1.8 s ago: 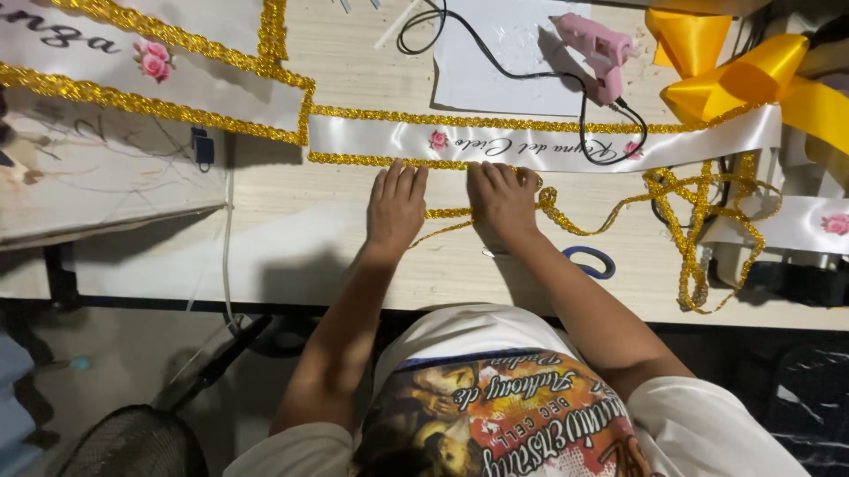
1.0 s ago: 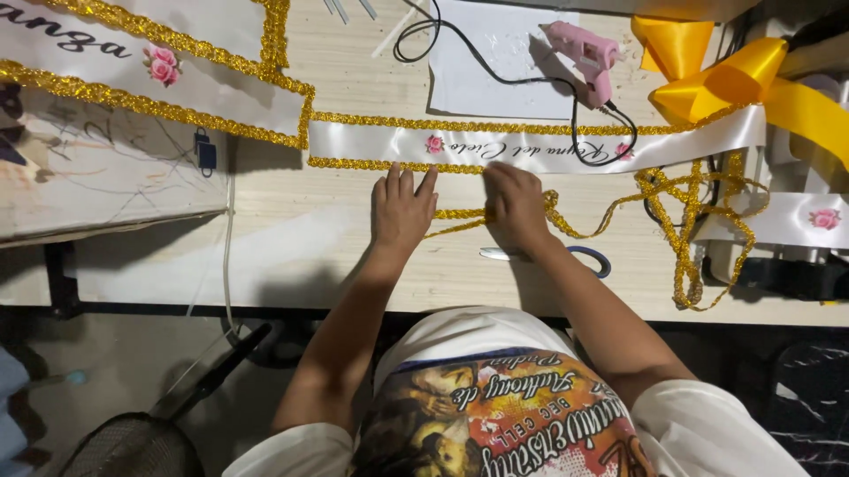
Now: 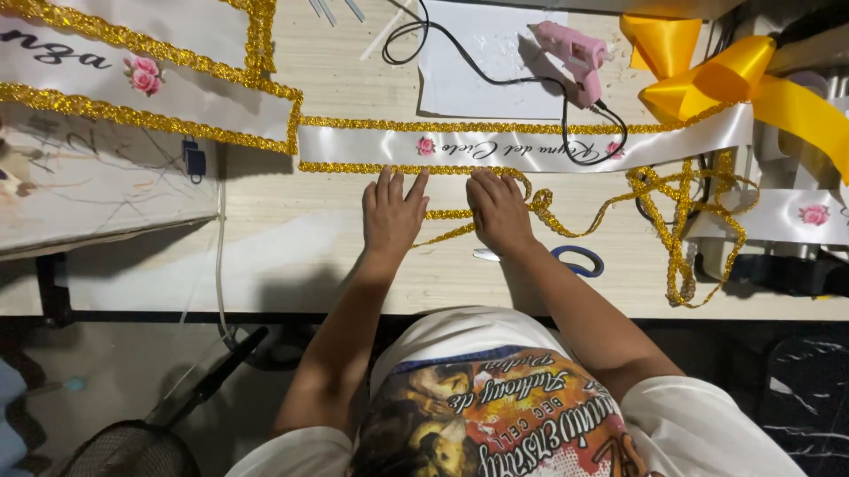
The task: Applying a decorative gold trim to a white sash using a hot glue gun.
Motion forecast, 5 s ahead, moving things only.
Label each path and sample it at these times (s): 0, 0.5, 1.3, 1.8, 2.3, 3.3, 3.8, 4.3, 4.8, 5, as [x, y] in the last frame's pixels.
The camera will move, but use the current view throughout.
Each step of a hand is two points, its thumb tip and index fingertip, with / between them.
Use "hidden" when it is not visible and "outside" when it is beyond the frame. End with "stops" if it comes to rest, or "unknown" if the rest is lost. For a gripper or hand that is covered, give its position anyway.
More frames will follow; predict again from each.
white satin sash printed Reyna del Cielo: [519, 150] [519, 150] [519, 150] [519, 150] [519, 150] [486, 149] [482, 147] [482, 147] [486, 146] [480, 141]
gold sequin trim: [537, 199] [536, 194] [537, 192] [539, 189] [545, 193] [510, 191] [504, 196] [512, 179] [511, 180] [503, 179]
left hand: [426, 200]/[423, 171] [428, 197]/[416, 166] [442, 199]/[433, 162] [444, 196]/[437, 162] [442, 197]/[437, 163] [340, 167]/[329, 162] [352, 157]/[347, 151] [444, 178]/[445, 171] [318, 155]/[291, 164] [310, 154]/[294, 157]
right hand: [476, 203]/[470, 178] [463, 197]/[463, 168] [457, 195]/[460, 164] [467, 191]/[470, 163] [463, 197]/[466, 186] [451, 198]/[455, 196] [513, 189]/[519, 180] [522, 181]/[528, 168] [532, 174]/[528, 168] [520, 177]/[519, 169]

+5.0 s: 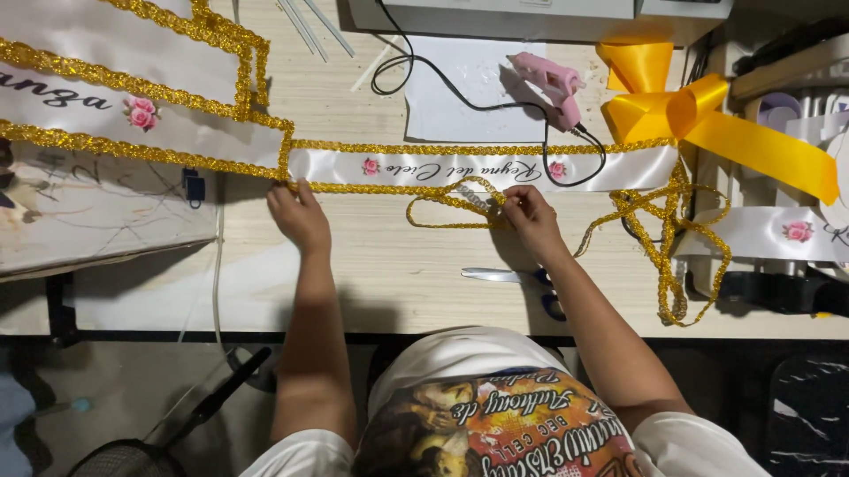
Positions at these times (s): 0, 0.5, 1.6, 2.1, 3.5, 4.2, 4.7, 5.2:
white satin sash printed Reyna del Cielo: [466, 170] [433, 171] stops
gold sequin trim: [490, 205] [471, 207] [427, 226] [415, 252] [402, 234] [399, 230] stops
pink hot glue gun: [552, 81] [552, 81] [552, 81] [552, 81] [420, 166] [409, 170] [422, 170] [447, 172]
left hand: [304, 183]/[289, 185] [251, 199]/[223, 204] [362, 188]/[360, 186] [407, 206]/[395, 190] [378, 193]/[378, 190] [376, 194]/[376, 189] [376, 193]/[376, 189] [383, 198]/[377, 188]
right hand: [506, 203]/[505, 195] [484, 212]/[483, 199] [429, 264]/[431, 251] [480, 225]/[482, 216] [427, 185]/[436, 169] [418, 185]/[426, 164] [432, 187]/[441, 170] [457, 188]/[468, 175]

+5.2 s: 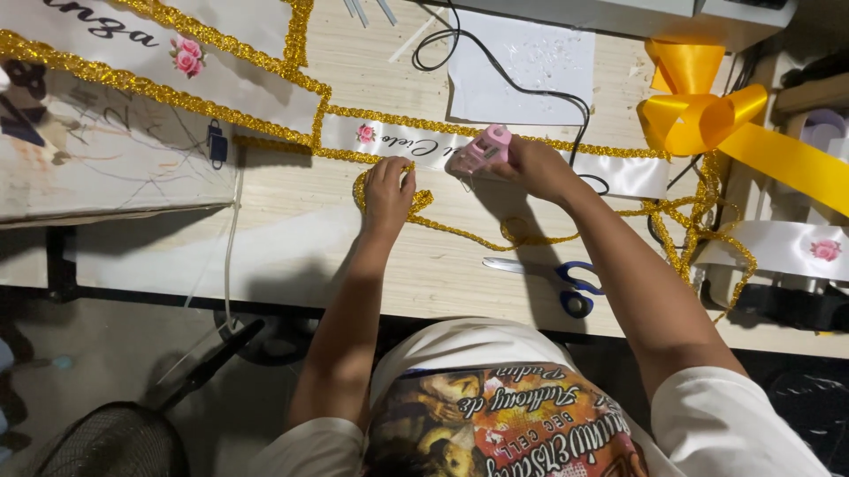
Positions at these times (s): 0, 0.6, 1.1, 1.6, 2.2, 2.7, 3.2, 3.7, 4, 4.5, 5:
gold sequin trim: [422, 203] [423, 203] [423, 204] [428, 204] [428, 208] [417, 192] [407, 196] [437, 201] [452, 200] [490, 184] [508, 188]
pink hot glue gun: [484, 150] [521, 157] [545, 161] [570, 164] [603, 51] stops
left hand: [410, 172]/[407, 161] [414, 174]/[408, 161] [415, 175]/[411, 163] [418, 180]/[415, 160] [420, 181]/[419, 161] [396, 180]/[363, 152] [362, 192]/[352, 178] [434, 202]/[431, 190] [421, 177]/[419, 168] [414, 183]/[424, 157] [419, 180]/[443, 156]
right hand: [491, 168]/[501, 156] [526, 177]/[536, 165] [548, 181]/[565, 174] [573, 184]/[582, 163] [594, 74]/[601, 56] [583, 148]/[583, 138] [435, 192]/[431, 195] [452, 171]/[435, 184] [448, 183]/[448, 190] [506, 187]/[505, 188] [521, 185]/[523, 186]

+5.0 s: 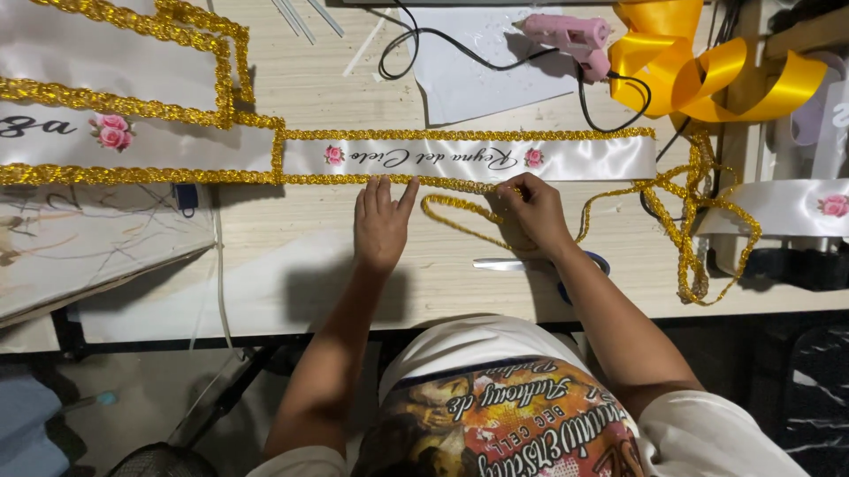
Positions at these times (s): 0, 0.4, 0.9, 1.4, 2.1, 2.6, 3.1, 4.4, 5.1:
left hand: [394, 203]/[414, 176] [391, 203]/[411, 175] [391, 204]/[413, 175] [393, 205]/[414, 175] [395, 210]/[420, 180] [394, 212]/[418, 181] [390, 188]/[386, 179] [427, 209]/[425, 186] [445, 218]/[444, 183]

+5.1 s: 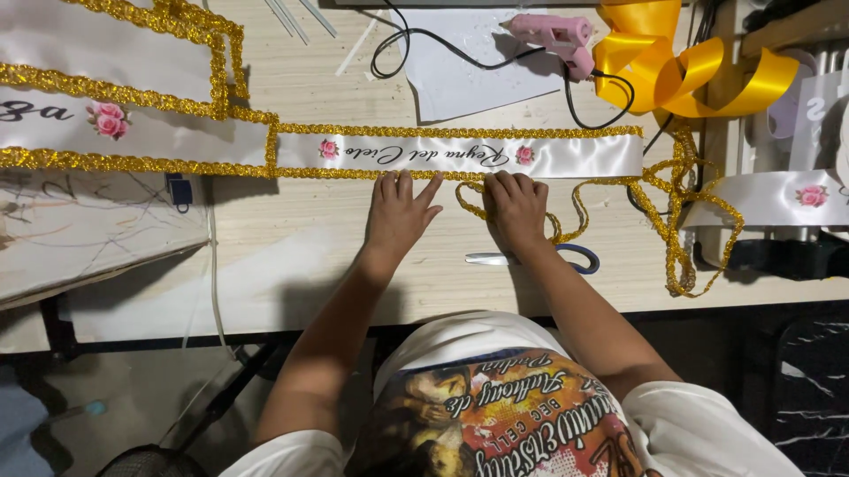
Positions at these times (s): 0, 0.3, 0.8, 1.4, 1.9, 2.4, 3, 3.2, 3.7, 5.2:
gold sequin trim: [472, 187] [472, 190] [472, 188] [511, 180] [514, 182] [516, 182] [533, 183] [537, 185] [535, 182] [554, 184]
left hand: [439, 206]/[438, 171] [439, 207]/[438, 172] [438, 205]/[431, 170] [436, 208]/[425, 171] [406, 194]/[401, 173] [367, 187]/[367, 174] stops
right hand: [488, 190]/[489, 175] [488, 193]/[487, 173] [488, 194]/[486, 173] [450, 200]/[448, 178] [459, 204]/[457, 186] [464, 205]/[460, 183] [494, 210]/[489, 187] [499, 211]/[493, 186] [517, 203]/[517, 173] [500, 205]/[500, 175]

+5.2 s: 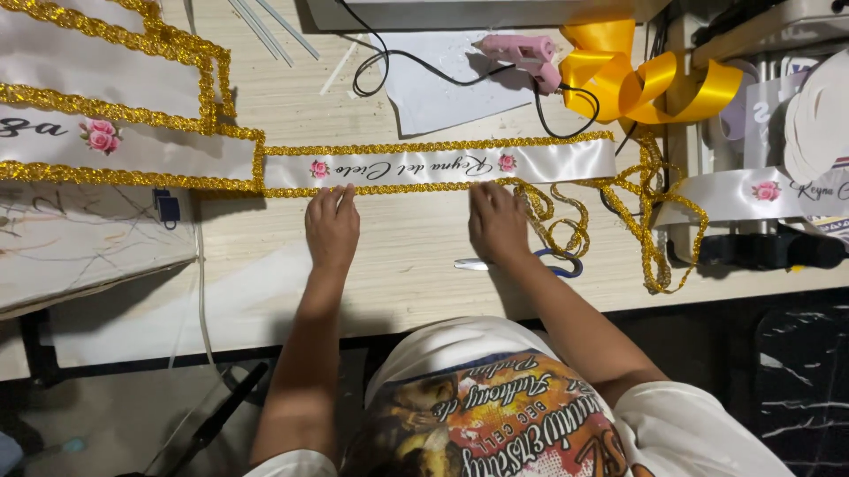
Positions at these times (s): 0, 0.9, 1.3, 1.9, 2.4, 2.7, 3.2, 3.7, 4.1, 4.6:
white satin sash printed Reyna del Cielo: [417, 168] [417, 168] [417, 168] [404, 169] [385, 168] [362, 184] [352, 189] [353, 189] stops
gold sequin trim: [529, 189] [527, 184] [521, 188] [517, 188] [529, 197] [544, 199] [538, 192] [536, 195] [526, 201] [482, 205]
left hand: [350, 204]/[349, 187] [285, 193]/[278, 186] [244, 203]/[211, 211] [268, 193]/[239, 215] [180, 186]/[164, 181] [143, 188]/[124, 181] [267, 226]/[252, 226] [432, 209]/[434, 196] [420, 201]/[426, 192] [423, 199]/[418, 196]
right hand: [480, 213]/[478, 185] [528, 194]/[530, 185] [437, 212]/[429, 196] [439, 217]/[431, 198] [469, 210]/[475, 195] [491, 204]/[495, 189] [486, 197]/[489, 184] [509, 194]/[508, 184] [538, 210]/[540, 189] [470, 240]/[465, 229]

